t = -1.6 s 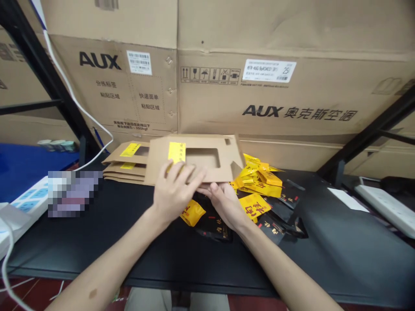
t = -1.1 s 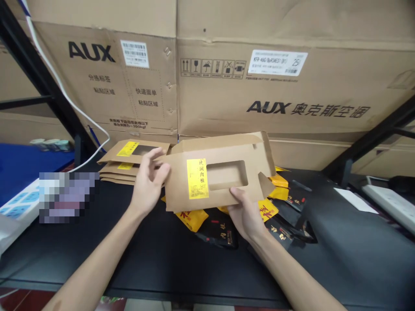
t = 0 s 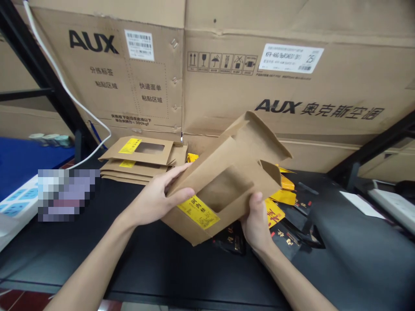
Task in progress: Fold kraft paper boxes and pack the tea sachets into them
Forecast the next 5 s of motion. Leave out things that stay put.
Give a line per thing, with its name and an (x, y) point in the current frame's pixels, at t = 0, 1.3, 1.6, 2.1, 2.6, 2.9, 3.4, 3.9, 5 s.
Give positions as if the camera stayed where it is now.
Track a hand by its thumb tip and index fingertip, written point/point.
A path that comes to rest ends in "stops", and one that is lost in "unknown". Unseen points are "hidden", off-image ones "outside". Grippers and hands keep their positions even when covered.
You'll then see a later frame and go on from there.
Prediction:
kraft paper box with window: (217, 183) (209, 173) (203, 171) (208, 172) stops
left hand: (196, 189)/(195, 165) (193, 189)/(193, 160) (189, 182)/(189, 158) (189, 199)/(194, 158) (188, 195)/(192, 160) (185, 192)/(193, 162) (189, 194)/(193, 162) (194, 197)/(193, 162) (194, 194)/(192, 162)

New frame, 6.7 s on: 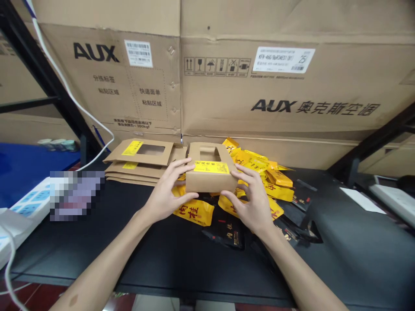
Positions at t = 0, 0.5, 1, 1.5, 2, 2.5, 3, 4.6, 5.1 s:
kraft paper box with window: (211, 168) (211, 164) (113, 178) (128, 197) (137, 199) (141, 199) (134, 207) (139, 200) (140, 200)
yellow tea sachet: hidden hidden (223, 185) (225, 184) (226, 175) (109, 201) (128, 227) (139, 226) (146, 224)
left hand: (196, 193)/(196, 167) (189, 178)/(183, 157) (124, 205)/(103, 183) (130, 226)/(115, 203) (131, 235)/(123, 208) stops
right hand: (223, 190)/(230, 172) (224, 190)/(230, 180) (237, 190)/(232, 180) (235, 190)/(237, 179) (240, 174)/(238, 173) (117, 191)/(134, 185) (112, 200)/(107, 201) (126, 222)/(128, 219) (126, 241)/(124, 243)

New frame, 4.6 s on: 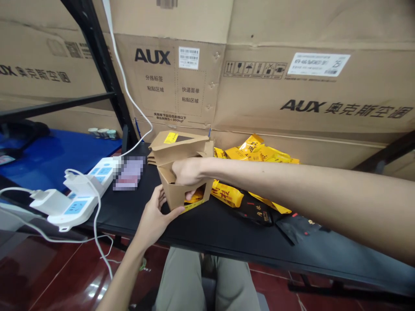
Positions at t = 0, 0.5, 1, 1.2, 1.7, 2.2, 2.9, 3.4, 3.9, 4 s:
yellow tea sachet: (224, 171) (224, 171) (224, 171) (224, 171) (218, 169) (233, 161) (249, 165) (242, 170) stops
right hand: (184, 192)/(183, 192) (182, 208)/(179, 210) unknown

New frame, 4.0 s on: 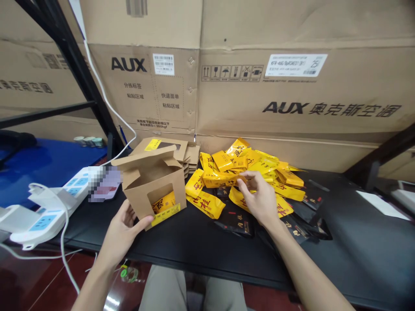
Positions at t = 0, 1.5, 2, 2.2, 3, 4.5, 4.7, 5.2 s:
yellow tea sachet: (222, 178) hidden (153, 186) (156, 189) (164, 199) hidden (164, 201) (164, 201)
right hand: (239, 179)/(239, 177) (128, 175)/(134, 184) (158, 180)/(152, 182) unknown

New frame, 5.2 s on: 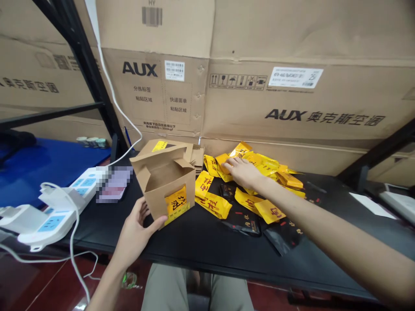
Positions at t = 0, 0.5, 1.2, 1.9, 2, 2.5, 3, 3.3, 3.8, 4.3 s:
yellow tea sachet: (224, 162) (232, 164) (232, 170) (227, 176) (227, 177) (242, 177) (239, 176) (229, 156) (156, 171) (177, 203)
right hand: (235, 170)/(224, 168) (240, 170)/(230, 167) (243, 177)/(238, 174) (231, 187)/(231, 177) (232, 186)/(230, 176) (242, 178)/(245, 178) (245, 173)/(249, 169) (240, 156)/(253, 154) (158, 172)/(162, 175) (158, 202)/(161, 203)

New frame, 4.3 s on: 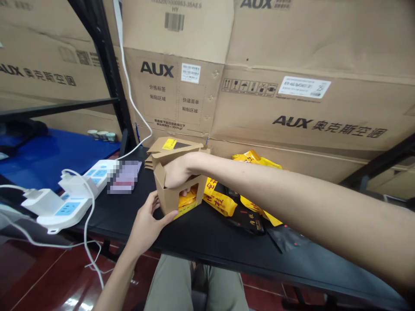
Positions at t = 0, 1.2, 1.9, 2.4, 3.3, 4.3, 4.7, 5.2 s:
kraft paper box with window: (180, 183) (176, 181) (168, 183) stops
yellow tea sachet: (187, 198) (183, 194) stops
yellow tea sachet: hidden (239, 172) (245, 172) (245, 174) (246, 175) (255, 178) (256, 179) (250, 170)
right hand: (172, 195)/(176, 196) (243, 181)/(244, 177) (248, 180)/(249, 169) (244, 183)/(249, 169) (244, 183)/(250, 170) (253, 177)/(259, 178) (257, 174)/(265, 166) (264, 168)/(274, 174)

